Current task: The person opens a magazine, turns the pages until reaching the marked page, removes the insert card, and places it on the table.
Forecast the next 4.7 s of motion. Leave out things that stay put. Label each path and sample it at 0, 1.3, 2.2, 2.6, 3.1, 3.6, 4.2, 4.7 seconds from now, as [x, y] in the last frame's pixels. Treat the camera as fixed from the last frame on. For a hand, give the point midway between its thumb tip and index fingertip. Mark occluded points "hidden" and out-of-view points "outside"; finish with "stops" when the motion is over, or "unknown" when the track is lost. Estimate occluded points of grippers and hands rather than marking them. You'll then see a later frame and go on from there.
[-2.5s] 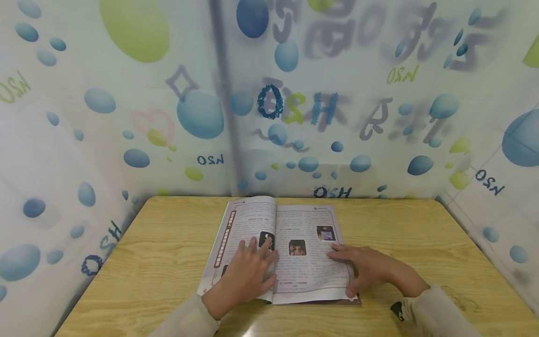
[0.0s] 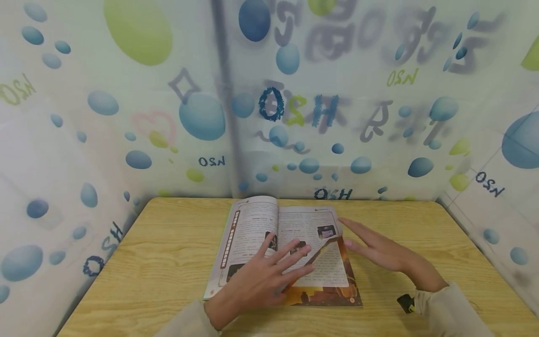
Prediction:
left hand: [298, 278] [285, 280] [276, 283] [277, 275] [274, 270] [273, 263] stops
right hand: [339, 228] [333, 277] stops

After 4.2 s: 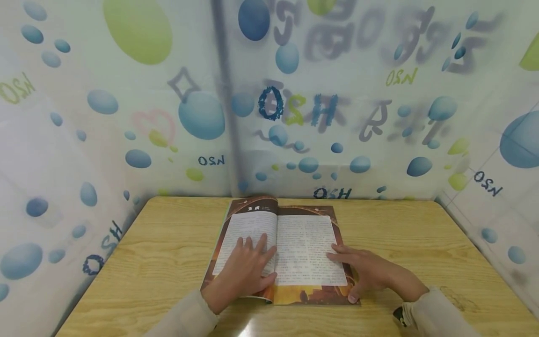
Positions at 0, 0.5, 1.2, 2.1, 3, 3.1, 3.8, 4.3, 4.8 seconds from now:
left hand: [271, 260] [271, 260] [271, 260] [273, 261] [284, 278] [284, 277] [296, 272] [293, 279] [285, 275]

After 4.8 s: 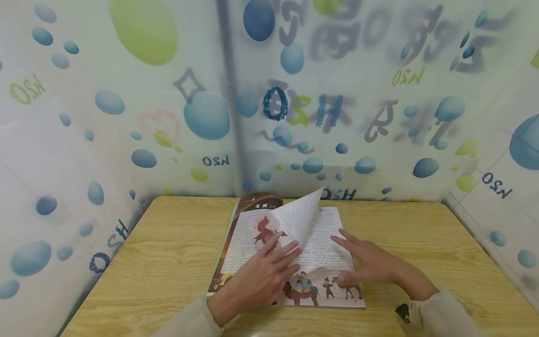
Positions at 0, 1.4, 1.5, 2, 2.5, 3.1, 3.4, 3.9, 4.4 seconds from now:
left hand: [289, 275] [279, 271] [279, 270] [278, 269] [277, 269] [278, 269] [279, 269] [284, 280] [281, 276]
right hand: [330, 256] [333, 279] [333, 279] [334, 280] [334, 279] [333, 278] [332, 275] [329, 262] [327, 256]

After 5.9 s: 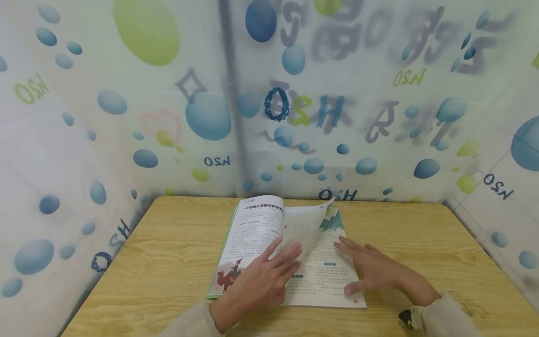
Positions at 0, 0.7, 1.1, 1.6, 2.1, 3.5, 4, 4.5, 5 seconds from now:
left hand: [289, 277] [284, 275] [281, 277] [279, 275] [279, 271] [287, 273] [291, 279] [301, 278] [299, 285]
right hand: [335, 264] [336, 279] [336, 279] [336, 279] [336, 279] [331, 264] [325, 254] [334, 237] [334, 242]

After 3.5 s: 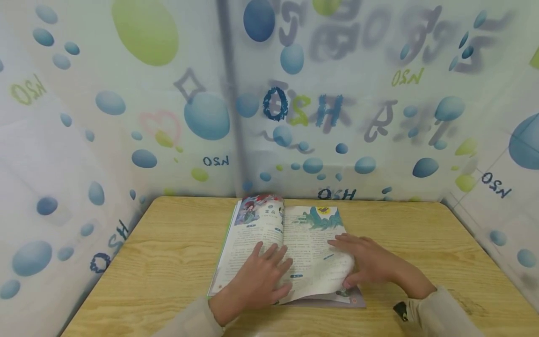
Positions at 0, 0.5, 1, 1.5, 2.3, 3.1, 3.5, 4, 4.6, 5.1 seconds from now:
left hand: [287, 272] [291, 279] [301, 277] [298, 285] [281, 285] [280, 275] stops
right hand: [330, 263] [324, 253] [333, 237] [333, 242] [331, 266] [329, 263] [313, 248] [309, 249] [308, 246] [312, 244]

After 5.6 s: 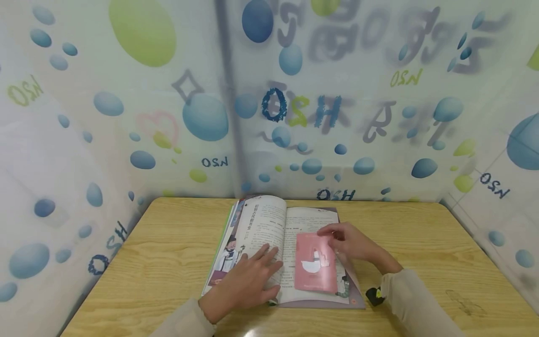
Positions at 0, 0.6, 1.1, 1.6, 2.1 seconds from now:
pink card with goose picture: [316, 262] [333, 252] [366, 239] [379, 247] [378, 254]
right hand: [318, 239] [337, 227] [368, 213] [379, 220] [378, 232]

